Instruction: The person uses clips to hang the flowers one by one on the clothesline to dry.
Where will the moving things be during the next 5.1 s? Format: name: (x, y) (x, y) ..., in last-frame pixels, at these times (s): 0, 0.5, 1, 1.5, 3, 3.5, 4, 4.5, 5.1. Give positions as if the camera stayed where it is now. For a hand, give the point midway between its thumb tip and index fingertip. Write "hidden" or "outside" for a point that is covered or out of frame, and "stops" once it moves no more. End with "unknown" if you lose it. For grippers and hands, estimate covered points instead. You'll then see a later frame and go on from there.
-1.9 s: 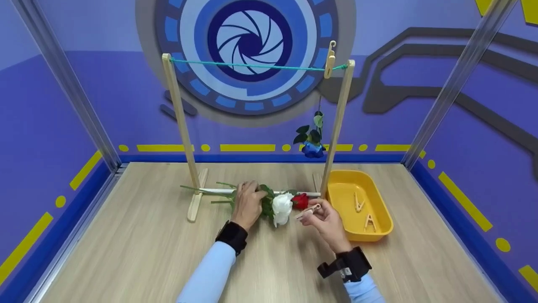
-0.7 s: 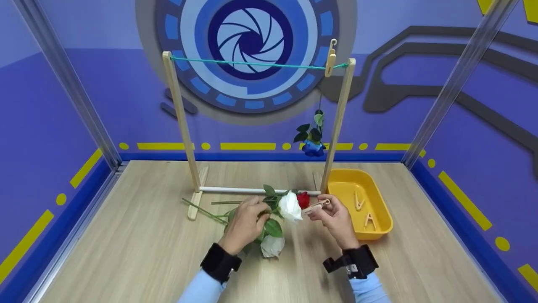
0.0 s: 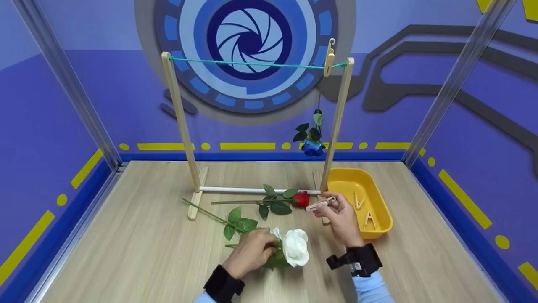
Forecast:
white rose with short stem: (275, 247) (283, 243) (282, 240) (282, 240) (282, 242) (288, 238) (292, 233) (292, 240) (284, 226)
white rose with long stem: (237, 226) (240, 216) stops
pale pink clip with hook: (319, 204) (322, 203) (321, 203) (320, 203) (318, 204) (317, 204) (317, 204) (315, 203) (315, 187)
left hand: (280, 251) (286, 242) (282, 246) (283, 250) (246, 244) (254, 238) (266, 227) (277, 217) (283, 203)
right hand: (323, 202) (325, 202) (325, 203) (324, 202) (320, 204) (320, 204) (320, 205) (318, 205) (319, 190)

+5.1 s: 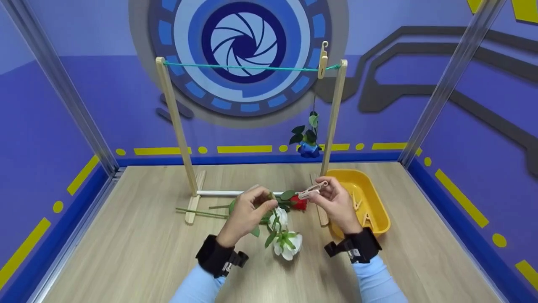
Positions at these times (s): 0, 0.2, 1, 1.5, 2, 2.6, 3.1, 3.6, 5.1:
white rose with short stem: (281, 229) (279, 223) (274, 190) (282, 162) (287, 151) (288, 134) (289, 128) (290, 123) (291, 123)
pale pink clip with hook: (312, 189) (312, 179) (315, 135) (318, 104) (316, 89) (316, 69) (305, 58) (301, 61) (296, 69)
left hand: (279, 205) (278, 196) (289, 156) (294, 133) (295, 122) (295, 106) (293, 99) (294, 93) (292, 94)
right hand: (315, 191) (315, 182) (319, 135) (322, 105) (320, 91) (318, 69) (308, 59) stops

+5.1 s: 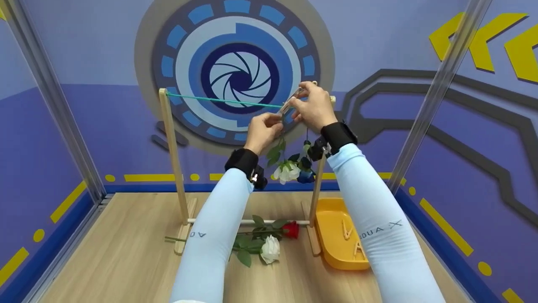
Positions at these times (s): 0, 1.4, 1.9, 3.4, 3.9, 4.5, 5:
left hand: (285, 124) (256, 177) (251, 207) (277, 253) (292, 259) (308, 261) (309, 262)
right hand: (297, 95) (317, 168) (315, 206) (320, 239) (338, 237) (348, 242) (349, 247)

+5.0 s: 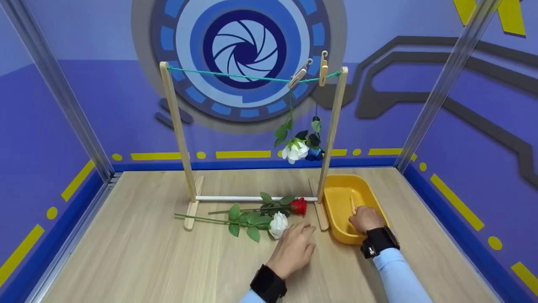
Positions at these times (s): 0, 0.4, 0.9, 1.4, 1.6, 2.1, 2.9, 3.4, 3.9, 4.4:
peach clip with hook: hidden hidden hidden (342, 208) (326, 209) (306, 220) (303, 227) (303, 219) stops
left hand: (317, 237) (316, 238) (314, 237) (311, 233) (308, 230) (301, 227) (302, 234) (300, 233) (297, 232) (266, 225)
right hand: (357, 223) (358, 227) (357, 220) (338, 209) (324, 211) (309, 221) stops

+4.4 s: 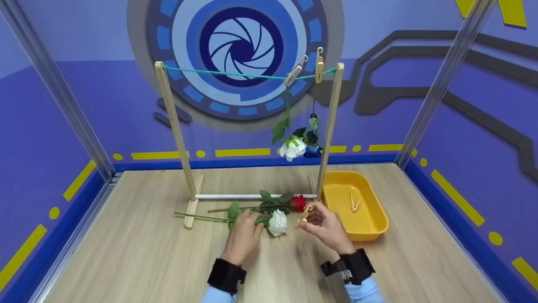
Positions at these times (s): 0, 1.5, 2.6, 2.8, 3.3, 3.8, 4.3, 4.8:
white rose with long stem: (237, 221) (252, 231) (269, 240) (269, 241) (269, 241) (269, 241) (269, 242) (269, 235)
left hand: (265, 222) (254, 236) (268, 238) (262, 235) (239, 237) (235, 242) (234, 243) (233, 229)

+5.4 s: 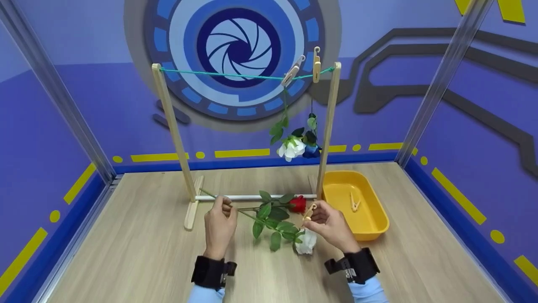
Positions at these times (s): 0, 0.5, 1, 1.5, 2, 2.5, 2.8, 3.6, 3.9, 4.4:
white rose with long stem: (266, 224) (267, 219) (262, 220) (252, 207) (251, 182) (250, 166) (251, 161) (254, 146) stops
peach clip with hook: (309, 214) (309, 214) (307, 214) (301, 191) (292, 153) (280, 111) (272, 86) (270, 64) (266, 66) (263, 70)
left hand: (238, 207) (238, 201) (243, 196) (248, 177) (255, 153) (257, 136) (256, 132) (257, 118) stops
right hand: (308, 220) (307, 220) (306, 217) (303, 194) (294, 157) (282, 115) (274, 91) (272, 70) (271, 69) (268, 72)

